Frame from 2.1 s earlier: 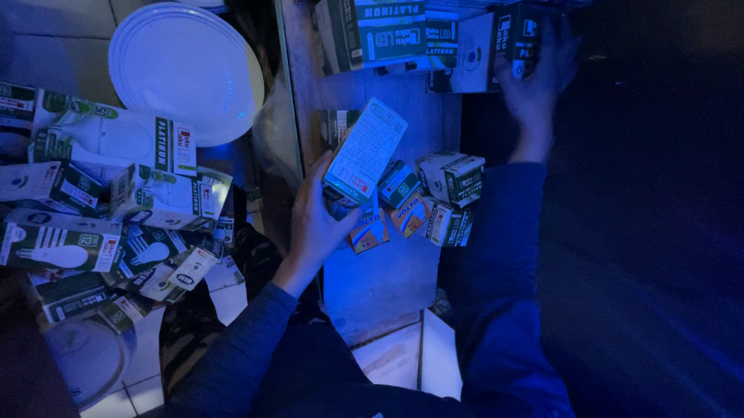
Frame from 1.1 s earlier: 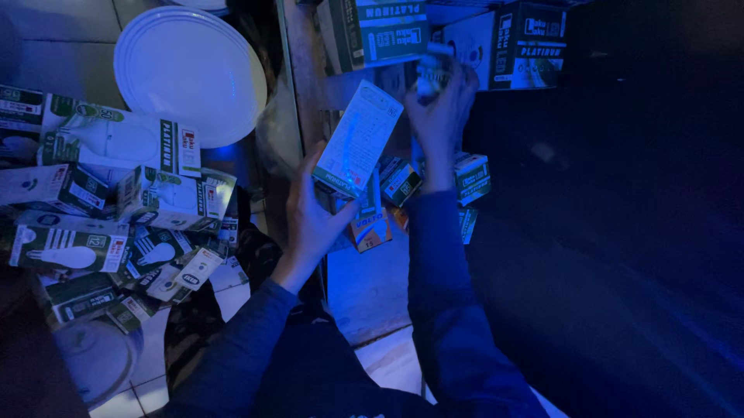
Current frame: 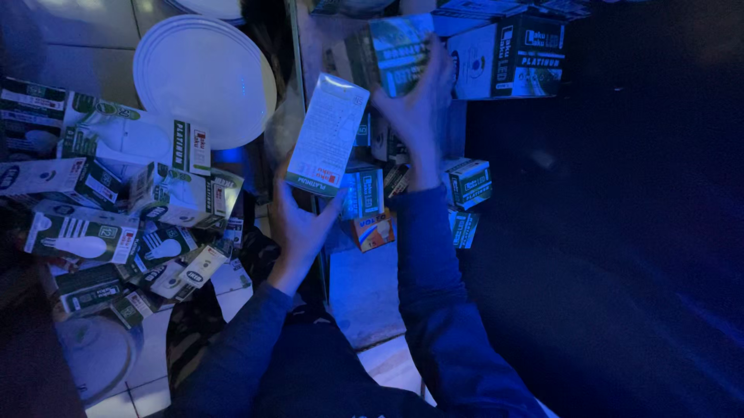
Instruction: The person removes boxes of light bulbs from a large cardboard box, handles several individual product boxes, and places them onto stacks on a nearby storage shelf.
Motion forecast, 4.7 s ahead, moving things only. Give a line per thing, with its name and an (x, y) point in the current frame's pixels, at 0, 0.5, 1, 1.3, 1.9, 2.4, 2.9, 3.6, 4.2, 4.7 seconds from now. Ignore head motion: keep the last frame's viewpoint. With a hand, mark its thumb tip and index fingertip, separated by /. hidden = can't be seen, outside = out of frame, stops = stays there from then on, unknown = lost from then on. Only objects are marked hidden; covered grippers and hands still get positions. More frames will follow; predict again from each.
medium green-white bulb box: (328, 135) (340, 140) (347, 139) (369, 150) (428, 152) (438, 155) stops
large Laku LED Platinum box: (389, 58) (437, 49) (453, 45) stops
left hand: (343, 193)/(297, 157) (346, 195)/(304, 157) (351, 196)/(309, 154) (365, 211)/(324, 162) (376, 216)/(368, 171) (361, 226)/(351, 186) (236, 319)/(188, 266) unknown
right hand: (377, 85)/(435, 34) (423, 74)/(479, 42) (413, 143)/(436, 112) (376, 208)/(405, 144) (407, 182)/(448, 159) (402, 191)/(451, 175) (264, 249)/(307, 206) unknown

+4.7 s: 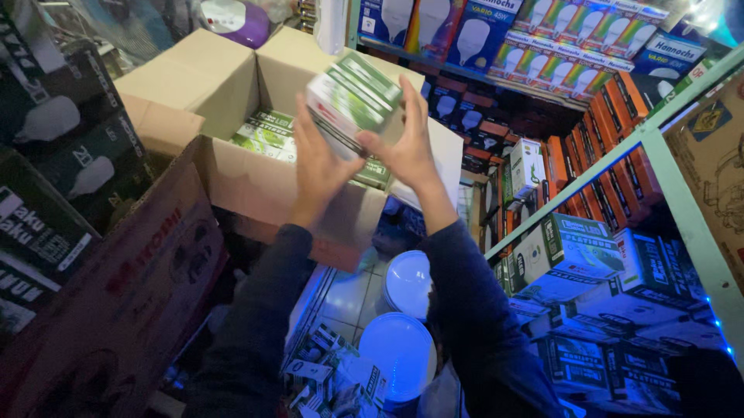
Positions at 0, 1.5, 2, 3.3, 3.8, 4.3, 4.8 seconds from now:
large Laku LED Platinum box: (355, 104) (545, 379) (580, 411) (541, 334) (540, 323) (538, 319) (522, 329)
left hand: (362, 161)/(297, 98) (466, 399)/(480, 313) outside/(511, 370) (513, 389)/(505, 352) (515, 385)/(508, 352) (509, 382)/(502, 356) (496, 368)/(494, 342)
right hand: (363, 135)/(405, 84) outside/(559, 347) outside (523, 373)/(562, 358) (519, 360)/(558, 352) (519, 364)/(557, 356) (505, 362)/(528, 349)

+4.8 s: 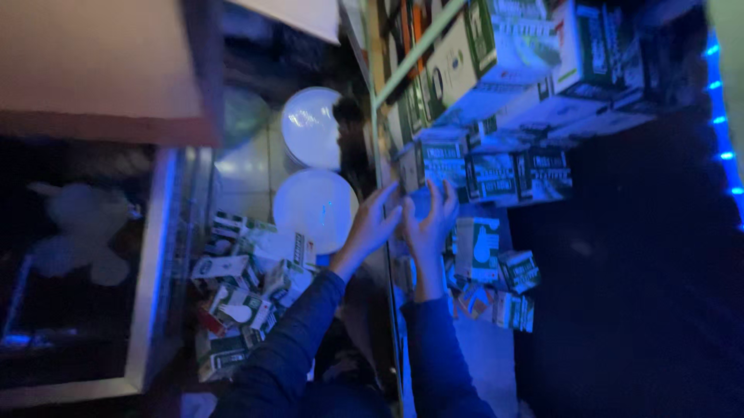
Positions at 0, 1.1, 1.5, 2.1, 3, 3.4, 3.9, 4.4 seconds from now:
left hand: (399, 210)/(394, 182) outside outside outside outside outside outside outside
right hand: (408, 202)/(432, 180) outside outside outside outside outside outside unknown

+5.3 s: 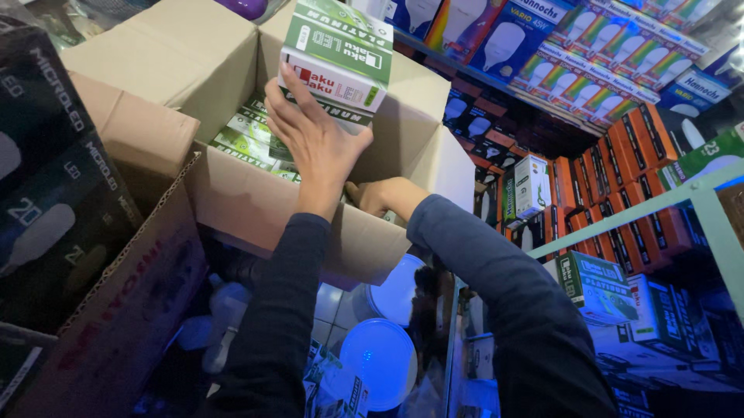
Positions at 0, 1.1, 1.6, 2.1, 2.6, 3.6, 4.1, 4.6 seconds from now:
large Laku LED Platinum box: (335, 64) (345, 73) (346, 80) (328, 71) (346, 67) (401, 127) (512, 368) outside
large Laku LED Platinum box: (389, 216) (379, 213) (373, 203) (381, 176) (473, 154) outside outside outside
left hand: (364, 122)/(281, 72) (369, 135)/(290, 73) (370, 139)/(292, 78) (359, 121)/(270, 67) (375, 107)/(257, 47) (413, 217)/(310, 180) outside/(417, 408) outside
right hand: (359, 227)/(346, 190) (359, 222)/(354, 178) (361, 216)/(372, 174) (367, 173)/(378, 116) (449, 160)/(502, 74) outside outside outside

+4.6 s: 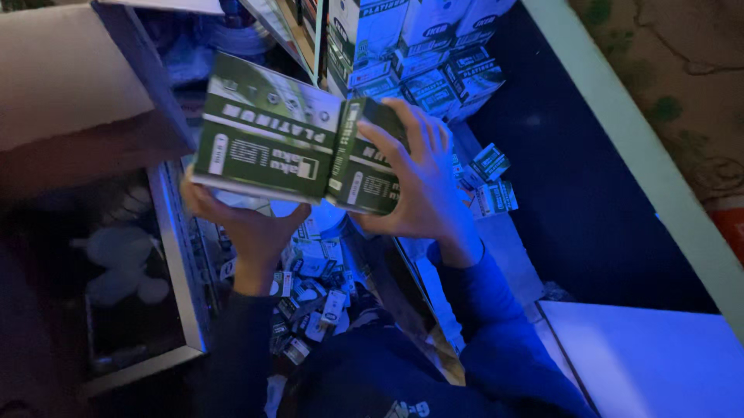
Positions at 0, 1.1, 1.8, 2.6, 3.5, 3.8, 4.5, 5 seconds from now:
large Laku LED Platinum box: (267, 134) (351, 127) (427, 94) (408, 113) (395, 120) (416, 111) (440, 110) (433, 95)
large Laku LED Platinum box: (372, 157) (453, 96) (479, 19) outside outside outside outside outside
left hand: (312, 197)/(193, 182) (379, 185)/(309, 158) (429, 150)/(373, 100) (402, 138)/(372, 109) (415, 169)/(374, 137) (418, 161)/(380, 128) (434, 169)/(409, 133) (428, 153)/(398, 117)
right hand: (355, 208)/(363, 123) (440, 146)/(478, 88) (514, 70)/(556, 9) (524, 15)/outside outside outside outside outside

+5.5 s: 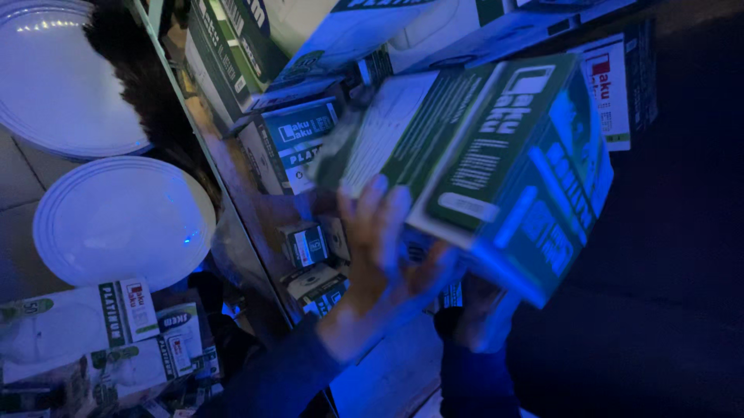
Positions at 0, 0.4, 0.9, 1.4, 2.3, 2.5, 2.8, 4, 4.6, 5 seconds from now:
large Laku LED Platinum box: (477, 174) (519, 168) (487, 143) (468, 139) (460, 115) (449, 126) (447, 127) hidden hidden hidden
left hand: (465, 247)/(450, 223) (490, 266)/(519, 249) (487, 265)/(494, 218) (485, 261)/(488, 214) (426, 237)/(394, 151) (408, 237)/(378, 161) (387, 255)/(361, 191) (341, 322)/(313, 265) outside/(199, 385) unknown
right hand: (487, 251)/(518, 199) (593, 262)/(586, 193) (592, 214)/(572, 157) (580, 197)/(573, 148) (431, 177)/(509, 159) (428, 176)/(512, 159) (423, 173)/(503, 155) (369, 294)/(452, 261) (238, 394)/(229, 364) unknown

